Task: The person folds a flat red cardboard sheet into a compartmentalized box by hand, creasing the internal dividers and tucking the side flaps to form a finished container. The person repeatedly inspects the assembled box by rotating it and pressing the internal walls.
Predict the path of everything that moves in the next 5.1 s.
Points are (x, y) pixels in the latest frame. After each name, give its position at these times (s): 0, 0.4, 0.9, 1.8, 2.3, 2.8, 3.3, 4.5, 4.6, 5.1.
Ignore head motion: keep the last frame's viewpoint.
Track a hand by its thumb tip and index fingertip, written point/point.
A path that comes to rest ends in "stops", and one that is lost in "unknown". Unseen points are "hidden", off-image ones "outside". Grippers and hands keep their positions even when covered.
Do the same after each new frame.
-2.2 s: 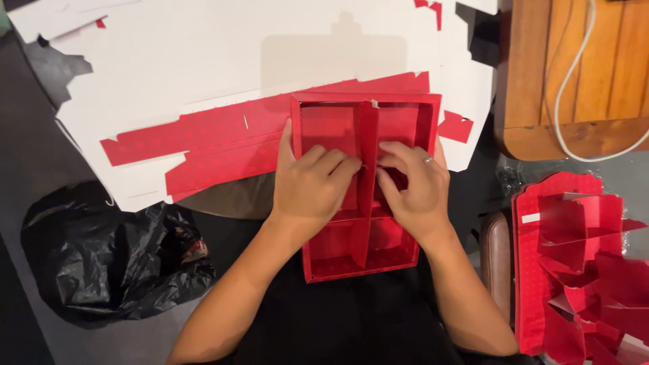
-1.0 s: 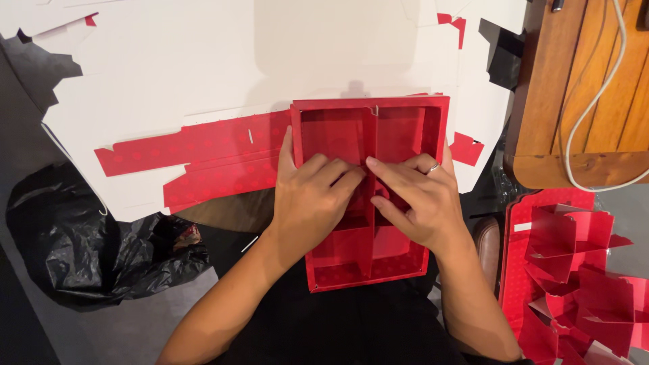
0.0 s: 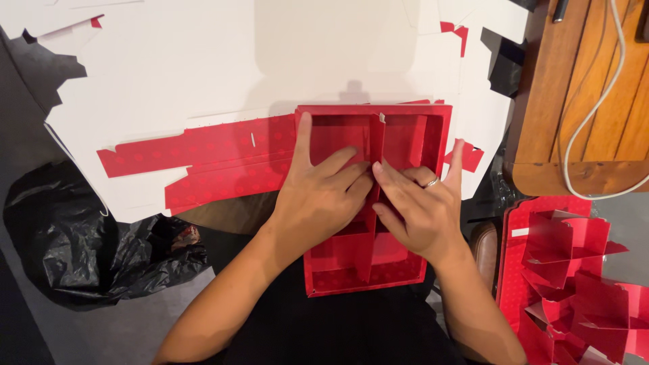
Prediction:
left hand: (362, 185)/(359, 180) (355, 158)/(356, 145) (350, 109)/(356, 102) (352, 111)/(362, 101) (354, 113)/(362, 104) (349, 142)/(360, 122) (388, 276)/(382, 213) (378, 251)/(380, 195) (376, 252)/(379, 196) (350, 194)/(359, 177)
right hand: (375, 203)/(377, 161) (377, 139)/(393, 128) (375, 132)/(392, 153) (375, 128)/(392, 153) (374, 126)/(392, 152) (374, 126)/(393, 146) (371, 123)/(396, 147) (388, 183)/(391, 180) stops

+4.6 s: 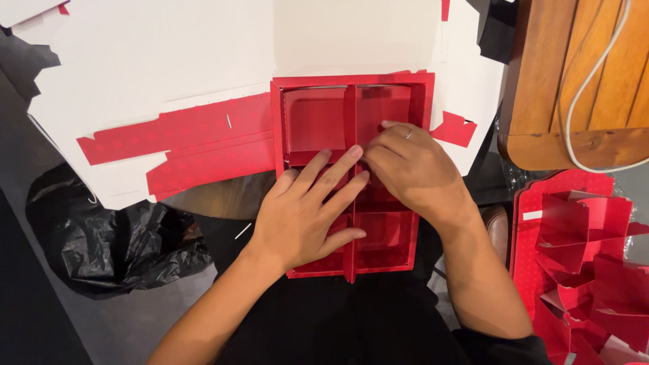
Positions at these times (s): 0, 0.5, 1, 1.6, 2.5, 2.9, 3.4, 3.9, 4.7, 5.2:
red cardboard box with dividers: (352, 174) (354, 176) (355, 174) (355, 175) (354, 181) (359, 69) outside outside outside outside
left hand: (363, 233)/(362, 174) (331, 173)/(338, 155) (330, 169)/(335, 153) (329, 172)/(336, 153) (310, 244)/(290, 185) (57, 124)/outside outside outside outside outside
right hand: (373, 162)/(372, 157) (372, 161)/(372, 155) (371, 166)/(363, 138) (360, 189)/(356, 131) (389, 159)/(368, 121) outside unknown

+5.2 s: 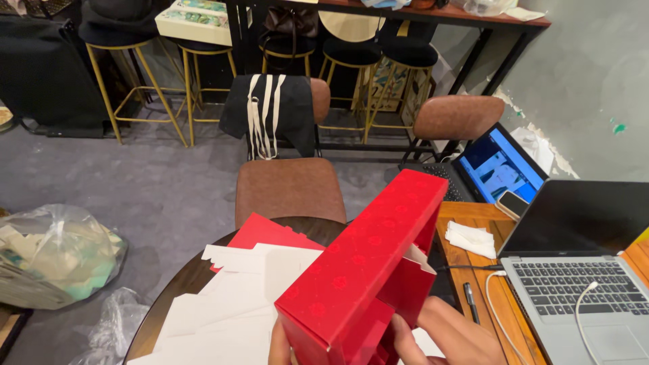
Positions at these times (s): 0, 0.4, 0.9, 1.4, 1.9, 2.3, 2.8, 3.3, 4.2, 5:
red cardboard box with dividers: (365, 289) (375, 299) (370, 293) (407, 316) (416, 318) (410, 322) (316, 275) (338, 282) (331, 288) (413, 323)
left hand: (333, 306)/(301, 262) (342, 325)/(312, 275) (332, 341)/(307, 279) (337, 305)/(345, 277) (379, 331)/(354, 268) outside/(330, 276) (289, 338)/(214, 271) (259, 310)/(242, 262) (279, 296)/(228, 248) (329, 301)/(370, 296)
right hand: (397, 321)/(398, 306) (410, 335)/(403, 299) (400, 336)/(398, 297) (440, 323)/(447, 300) (429, 306)/(432, 288) (450, 302)/(450, 281) (435, 309)/(443, 304) (444, 360)/(450, 344) (401, 341)/(399, 328) (432, 290)/(443, 294)

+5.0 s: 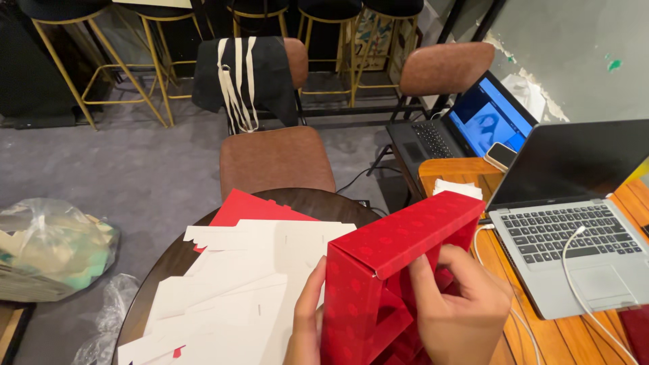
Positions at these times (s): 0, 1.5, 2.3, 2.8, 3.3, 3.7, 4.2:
red cardboard box with dividers: (398, 284) (208, 247) (224, 265) (231, 253) (258, 272) outside outside
right hand: (415, 250)/(426, 253) (368, 279)/(409, 182) (445, 257)/(393, 226) (457, 250)/(405, 217) (454, 248)/(432, 192) (386, 334)/(367, 295) outside

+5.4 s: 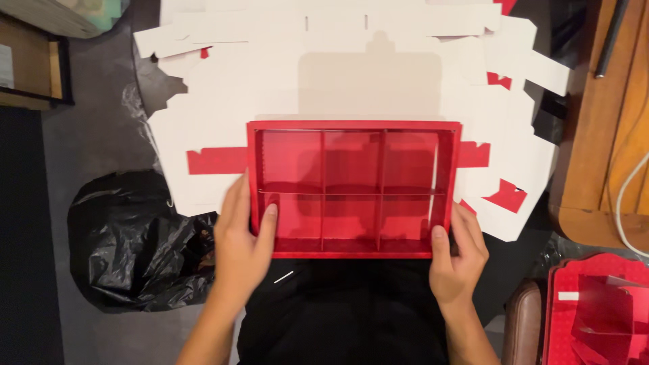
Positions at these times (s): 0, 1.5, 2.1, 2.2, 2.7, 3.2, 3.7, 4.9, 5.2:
red cardboard box with dividers: (353, 190) (425, 234) (447, 232) (459, 244) (470, 260) (470, 255) (370, 218) (379, 187) (374, 183)
left hand: (271, 206)/(246, 166) (306, 261)/(282, 196) (362, 297)/(322, 205) (362, 303)/(325, 208) (361, 322)/(332, 218) (356, 293)/(327, 209) (276, 253)/(248, 200) (444, 219)/(458, 195) (458, 204)/(456, 202)
right hand: (436, 226)/(445, 202) (484, 254)/(536, 298) (391, 281)/(395, 264) (378, 279)/(372, 260) (363, 282)/(360, 275) (359, 269)/(353, 256) (526, 264)/(559, 227) (464, 230)/(484, 201) (464, 229)/(483, 202)

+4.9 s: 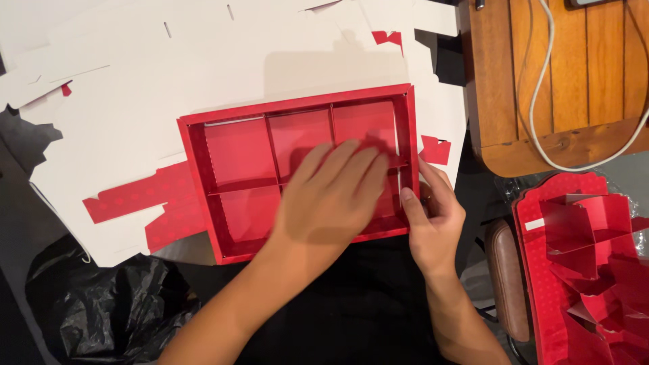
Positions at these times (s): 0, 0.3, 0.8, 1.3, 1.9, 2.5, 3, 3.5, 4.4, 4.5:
red cardboard box with dividers: (304, 174) (303, 171) (305, 172) (303, 170) (304, 170) (305, 170) (305, 171) (306, 170) (323, 169) (311, 169)
left hand: (367, 189)/(371, 161) (387, 169)/(384, 168) (387, 168)/(383, 173) (385, 164)/(381, 167) (389, 163)/(383, 166) (386, 163)/(381, 166) (386, 164)/(381, 166) (389, 164)/(382, 167) (225, 200)/(194, 160) (226, 211)/(188, 160)
right hand: (405, 192)/(416, 158) (404, 191)/(416, 159) (403, 190)/(411, 160) (403, 187)/(415, 159) (402, 184)/(413, 158) (405, 187)/(412, 162) (404, 188)/(412, 163) (407, 188)/(411, 163) (438, 176)/(423, 136) (433, 179)/(419, 132)

